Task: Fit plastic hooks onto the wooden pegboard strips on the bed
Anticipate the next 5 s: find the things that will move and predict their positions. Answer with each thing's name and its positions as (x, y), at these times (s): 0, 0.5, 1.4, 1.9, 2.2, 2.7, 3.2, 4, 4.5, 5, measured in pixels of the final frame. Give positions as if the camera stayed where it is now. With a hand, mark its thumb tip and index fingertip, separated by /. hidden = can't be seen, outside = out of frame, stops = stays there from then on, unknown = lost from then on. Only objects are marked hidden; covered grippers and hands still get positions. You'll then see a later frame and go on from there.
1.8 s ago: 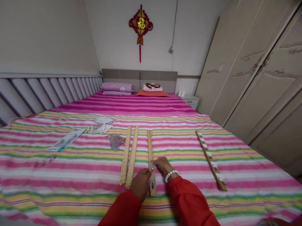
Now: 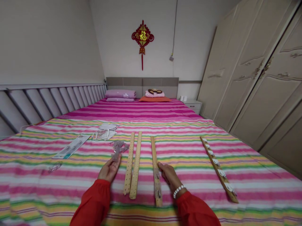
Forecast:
clear plastic adhesive hook: (116, 158) (141, 169) (159, 172) (157, 163) (156, 162) (156, 163) stops
left hand: (113, 159)/(116, 153) (142, 164)/(142, 167) (160, 171)/(156, 168) (157, 161)/(154, 158) (157, 162)/(154, 158) (154, 162)/(153, 160) (154, 163)/(153, 161) (154, 166)/(151, 162) stops
right hand: (158, 161)/(162, 171) (160, 164)/(165, 172) (162, 167)/(161, 170) (159, 161)/(159, 161) (158, 158)/(159, 160) (157, 159)/(158, 160) (157, 159)/(157, 160) (153, 159)/(157, 160) (152, 161)/(158, 160) (152, 156)/(157, 161)

